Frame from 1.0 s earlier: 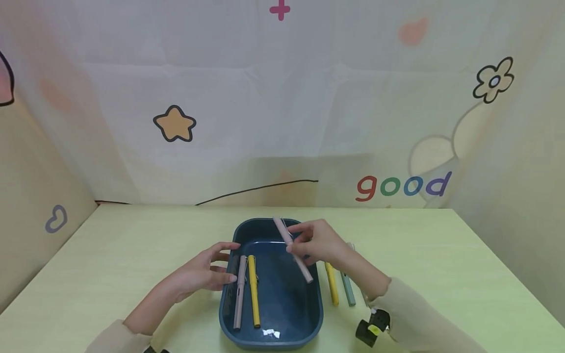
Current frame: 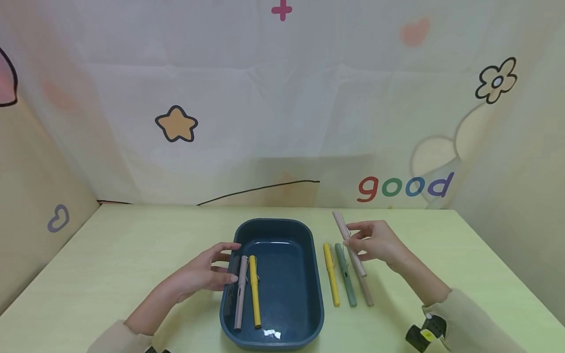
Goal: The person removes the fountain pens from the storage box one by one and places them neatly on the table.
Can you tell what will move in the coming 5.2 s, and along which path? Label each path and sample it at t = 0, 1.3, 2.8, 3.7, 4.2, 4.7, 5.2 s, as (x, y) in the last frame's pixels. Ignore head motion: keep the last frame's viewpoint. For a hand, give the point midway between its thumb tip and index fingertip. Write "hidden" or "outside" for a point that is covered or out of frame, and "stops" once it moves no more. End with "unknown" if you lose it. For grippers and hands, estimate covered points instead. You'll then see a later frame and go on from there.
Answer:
pale pink fountain pen: (350, 243) (374, 270) (374, 274) stops
right hand: (344, 231) (368, 258) (369, 261) (355, 241) (306, 243) (280, 251) (267, 260)

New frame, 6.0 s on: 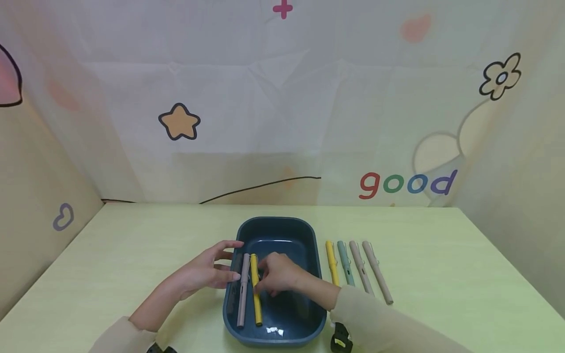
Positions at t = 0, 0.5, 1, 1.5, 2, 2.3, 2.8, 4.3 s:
yellow fountain pen: (256, 289) (254, 290) (270, 283) (272, 279) (273, 269) (276, 263) (287, 254) (374, 249)
right hand: (260, 272) (258, 280) (272, 279) (273, 272) (274, 259) (276, 251) (286, 241) (368, 237)

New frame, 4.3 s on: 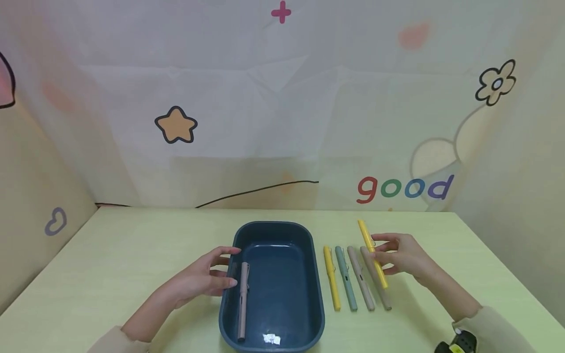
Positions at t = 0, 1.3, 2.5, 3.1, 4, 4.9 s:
yellow fountain pen: (373, 254) (393, 274) stops
right hand: (366, 242) (386, 261) (384, 264) (384, 264) (370, 240) (297, 243)

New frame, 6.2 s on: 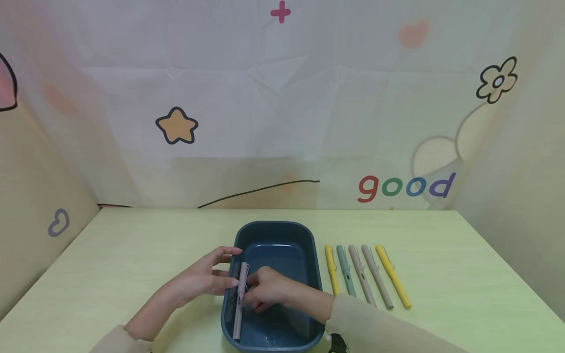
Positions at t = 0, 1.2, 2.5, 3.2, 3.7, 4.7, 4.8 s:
pale pink fountain pen: (241, 300) (239, 298) (275, 266) (312, 245) (358, 244) (411, 259) (414, 260)
right hand: (248, 286) (246, 285) (278, 254) (312, 233) (354, 234) (405, 250) (405, 252)

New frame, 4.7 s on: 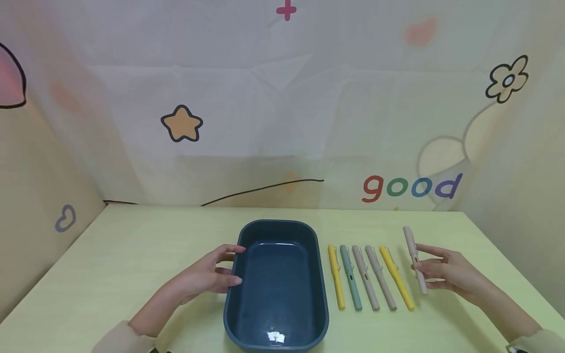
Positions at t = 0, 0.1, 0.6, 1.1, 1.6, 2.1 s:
pale pink fountain pen: (416, 260) (418, 262) (419, 273) (417, 276) stops
right hand: (409, 251) (410, 253) (411, 262) stops

